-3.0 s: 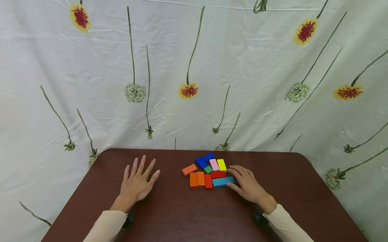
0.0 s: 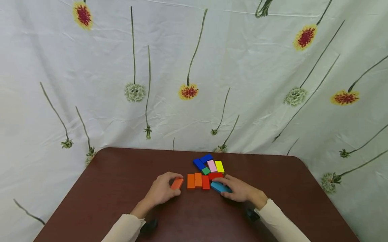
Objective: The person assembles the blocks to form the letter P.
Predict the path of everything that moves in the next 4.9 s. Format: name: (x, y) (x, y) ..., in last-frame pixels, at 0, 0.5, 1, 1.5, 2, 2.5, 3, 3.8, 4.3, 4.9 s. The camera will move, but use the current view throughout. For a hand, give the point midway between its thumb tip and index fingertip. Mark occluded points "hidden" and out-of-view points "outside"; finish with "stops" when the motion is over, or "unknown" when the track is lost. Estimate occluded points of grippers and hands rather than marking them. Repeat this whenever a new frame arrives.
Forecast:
salmon orange block: (177, 184) (170, 224) (170, 232) (169, 241) stops
long light blue block: (221, 188) (221, 187) (220, 188) (219, 194) (219, 195) (217, 195) (207, 196) (184, 212) (179, 214) (176, 217)
left hand: (174, 185) (169, 222) unknown
right hand: (209, 187) (208, 186) (208, 187) (210, 193) (211, 197) (207, 197) (197, 198) (174, 212) (169, 215) (166, 218)

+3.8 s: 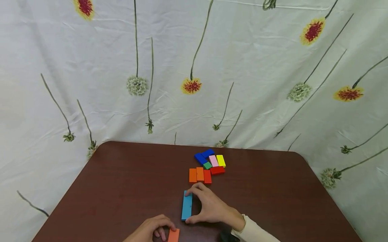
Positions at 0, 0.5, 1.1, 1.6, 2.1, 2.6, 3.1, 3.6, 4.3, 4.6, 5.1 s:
long light blue block: (187, 206) (182, 208) (179, 211) (179, 212) stops
left hand: (165, 235) (165, 233) (165, 233) (165, 234) (166, 235) (168, 232) (170, 231) (169, 229) stops
right hand: (177, 206) (172, 209) (169, 212) (169, 212) (168, 213) (170, 207) (172, 211) (172, 207) (184, 176) stops

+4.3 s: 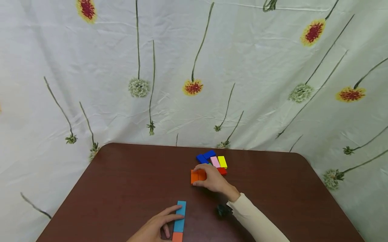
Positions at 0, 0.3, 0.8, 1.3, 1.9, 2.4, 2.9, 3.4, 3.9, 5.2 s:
orange block: (195, 177) (195, 177) (194, 177) (194, 177) (186, 186) (182, 192) stops
right hand: (186, 178) (185, 178) (186, 177) (185, 177) (177, 186) (174, 193) (174, 193) (174, 193) (176, 190) (190, 177)

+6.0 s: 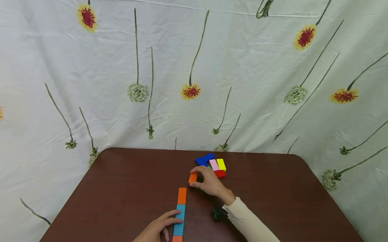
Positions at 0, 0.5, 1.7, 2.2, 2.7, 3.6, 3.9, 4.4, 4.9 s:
orange block: (193, 178) (186, 178) stops
right hand: (183, 178) (176, 178) stops

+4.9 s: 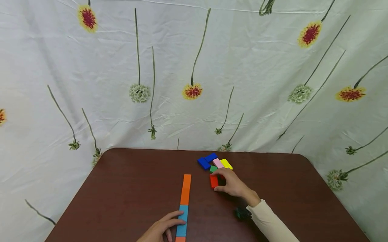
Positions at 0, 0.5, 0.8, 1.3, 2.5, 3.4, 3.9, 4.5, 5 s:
red block: (214, 182) (211, 177) (204, 171) (193, 167) (189, 169) stops
dark blue block: (204, 163) (204, 163) (204, 163) hidden hidden (203, 163) (207, 164) (213, 164) (209, 164)
dark blue block: (212, 157) (212, 157) (212, 157) (212, 157) (212, 157) hidden hidden (229, 156) (225, 158)
small green block: (213, 169) hidden hidden hidden (223, 168) stops
yellow block: (226, 164) (226, 163) (226, 163) (226, 163) (226, 163) (228, 164) (232, 163) (237, 163) (236, 163)
right hand: (204, 181) (203, 177) (195, 171) (185, 167) (180, 168) (194, 163) (202, 164) (205, 164) (201, 163)

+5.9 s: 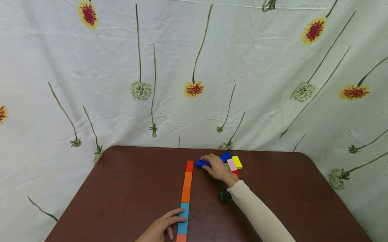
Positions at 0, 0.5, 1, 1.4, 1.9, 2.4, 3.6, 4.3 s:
right hand: (193, 163) (192, 164) (195, 162) (194, 163) (194, 162) (201, 158) (216, 159) (218, 159)

